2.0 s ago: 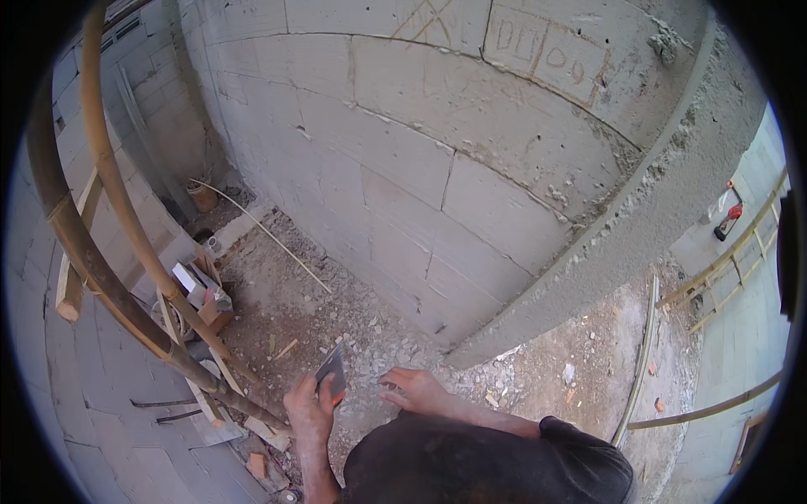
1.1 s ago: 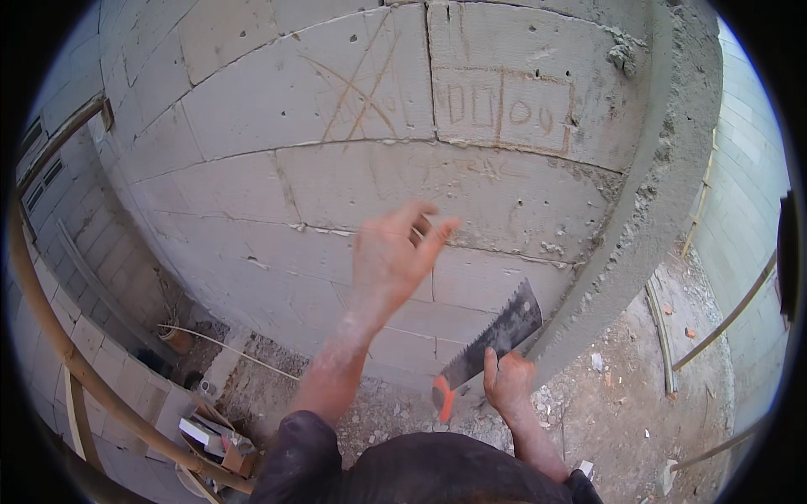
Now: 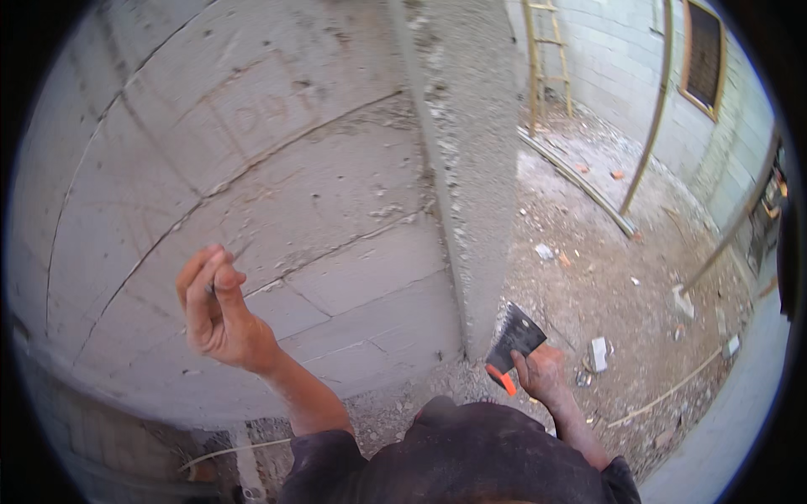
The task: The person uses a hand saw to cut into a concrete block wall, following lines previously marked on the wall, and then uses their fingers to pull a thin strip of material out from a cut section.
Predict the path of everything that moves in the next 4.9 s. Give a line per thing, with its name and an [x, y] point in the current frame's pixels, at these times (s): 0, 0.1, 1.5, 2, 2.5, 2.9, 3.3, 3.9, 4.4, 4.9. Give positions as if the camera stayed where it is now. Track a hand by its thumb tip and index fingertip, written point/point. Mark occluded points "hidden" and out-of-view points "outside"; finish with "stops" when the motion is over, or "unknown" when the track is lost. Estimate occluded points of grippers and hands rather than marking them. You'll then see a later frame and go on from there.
hand saw with orange handle: [512, 344] [527, 348] outside outside [609, 482] [579, 374] [426, 295] [305, 253] [250, 220] [248, 203]
small thin nail: [217, 281] [368, 287] hidden hidden hidden hidden hidden hidden hidden hidden
left hand: [236, 265]/[236, 257] [356, 279]/[359, 275] outside [549, 491]/[551, 481] [502, 428]/[501, 420] [506, 432]/[502, 408] [488, 392]/[468, 386] [405, 366]/[417, 375] [375, 343]/[396, 363] [381, 337]/[401, 357]
right hand: [514, 359]/[520, 358] [522, 359]/[528, 355] outside outside [613, 492]/[596, 501] [595, 376]/[587, 393] [418, 309]/[459, 321] [191, 160]/[227, 146] [147, 103]/[174, 85] [142, 87]/[172, 71]

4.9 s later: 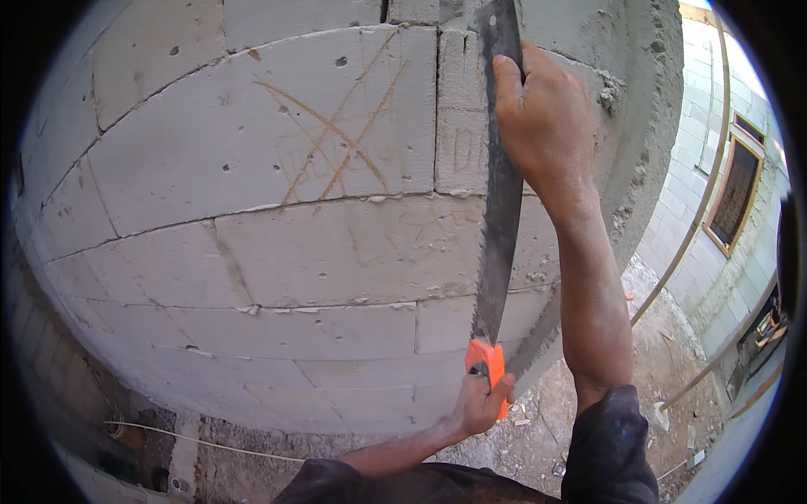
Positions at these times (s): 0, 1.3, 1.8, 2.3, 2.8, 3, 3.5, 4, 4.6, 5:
hand saw with orange handle: [502, 224] [485, 282] [481, 256] [491, 248] [472, 289] [499, 259] [473, 284] [484, 226] [483, 224] [477, 291]
left hand: [510, 376]/[507, 399] [477, 413]/[473, 432] [483, 396]/[481, 421] [489, 388]/[485, 412] [478, 404]/[477, 426] [493, 395]/[490, 415] [476, 404]/[475, 425] [495, 369]/[494, 398] [492, 369]/[489, 398] [476, 406]/[478, 425]
right hand: [511, 63]/[514, 72] [511, 138]/[514, 149] [485, 107]/[497, 118] [503, 92]/[512, 108] [486, 155]/[494, 166] [514, 90]/[522, 107] [486, 153]/[496, 164] [489, 65]/[502, 80] [492, 56]/[503, 68] [487, 146]/[497, 157]

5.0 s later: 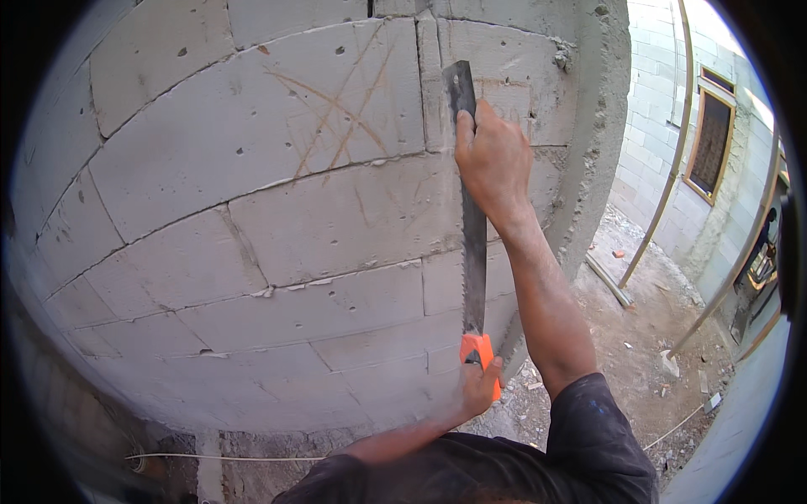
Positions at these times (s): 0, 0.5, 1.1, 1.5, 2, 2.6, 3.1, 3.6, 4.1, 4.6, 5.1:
hand saw with orange handle: [474, 239] [470, 233] [458, 209] [461, 235] [473, 233] [396, 253] [470, 248] [505, 212] [554, 164] [564, 96] [587, 109]
left hand: [491, 357]/[496, 377] [489, 358]/[493, 383] [488, 349]/[492, 382] [493, 368]/[495, 393] [483, 372]/[485, 390] [444, 382]/[456, 403] [550, 347]/[563, 361] [615, 310]/[627, 323] [465, 215]/[462, 181] [372, 91]/[377, 56] [365, 97]/[365, 85]
right hand: [464, 109]/[474, 118] [461, 104]/[472, 111] [440, 63]/[447, 71] [444, 104]/[456, 113] [498, 254]/[504, 233] [520, 320]/[522, 296] [534, 394]/[559, 337] [602, 328]/[617, 287] [676, 223]/[675, 195] [686, 155]/[680, 133] [686, 156]/[677, 135]

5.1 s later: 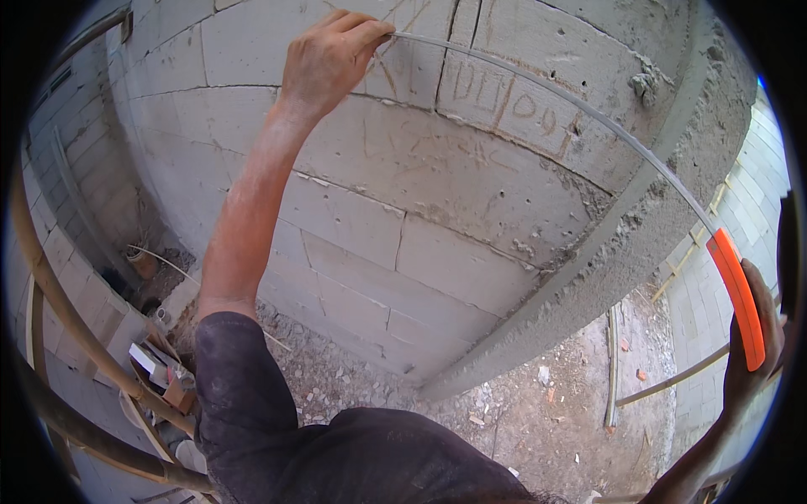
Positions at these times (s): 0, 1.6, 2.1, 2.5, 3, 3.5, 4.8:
hand saw with orange handle: [624, 136] [677, 174] [707, 207] [717, 242] [644, 161] [642, 157] [713, 248]
left hand: [383, 39]/[386, 29] [470, 52]/[481, 49] [531, 78]/[541, 70] [565, 106]/[574, 100] [408, 43]/[411, 34] [404, 33]/[413, 24] [545, 88]/[553, 88]

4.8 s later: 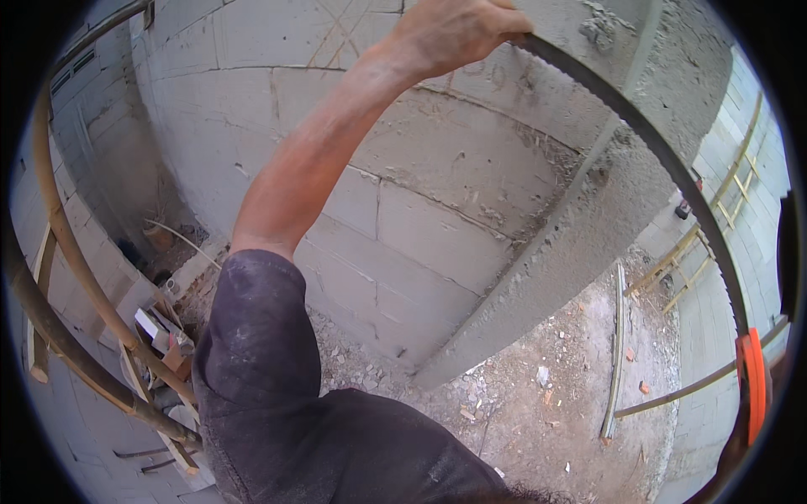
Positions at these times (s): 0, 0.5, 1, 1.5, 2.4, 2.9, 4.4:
hand saw with orange handle: [696, 199] [510, 260] [431, 230] [425, 233] [478, 214] [489, 209] [470, 249]
left hand: [483, 42]/[493, 43] [432, 325]/[429, 318] [349, 329]/[341, 315] [347, 302]/[338, 284] [440, 336]/[430, 304] [449, 333]/[436, 340] [420, 362]/[416, 366]
right hand: [747, 374]/[758, 342] [513, 419]/[532, 405] [321, 336]/[350, 304] [392, 211]/[438, 201] [529, 84]/[545, 96] [531, 76]/[558, 84] [514, 130]/[528, 142]

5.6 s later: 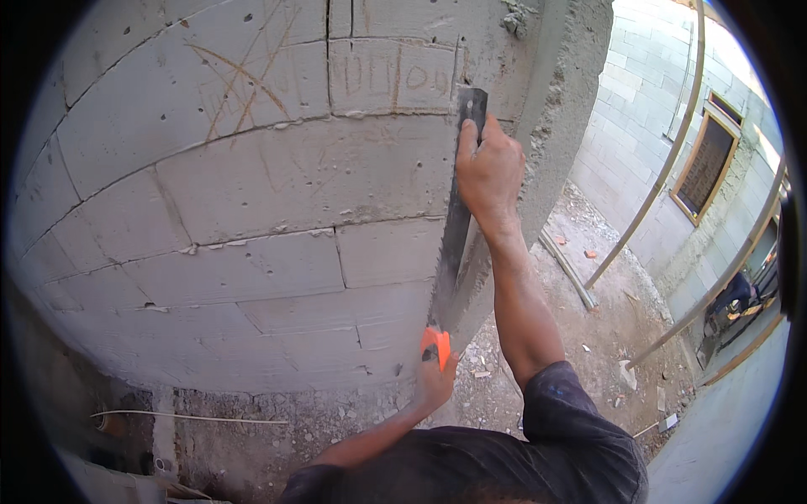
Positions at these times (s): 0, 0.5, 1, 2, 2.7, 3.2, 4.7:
hand saw with orange handle: [455, 236] [454, 247] [447, 243] [446, 238] [441, 255] [427, 255] [202, 99]
left hand: [454, 351]/[448, 352] [454, 360]/[453, 369] [449, 359]/[445, 376] [443, 355]/[440, 365] [441, 357]/[436, 371] [413, 372]/[406, 391] [80, 221]/[65, 239]
right hand: [470, 117]/[478, 121] [464, 135]/[472, 142] [460, 136]/[467, 143] [459, 123]/[468, 130] [460, 139]/[467, 140] [445, 168]/[460, 164] [432, 50]/[427, 60]

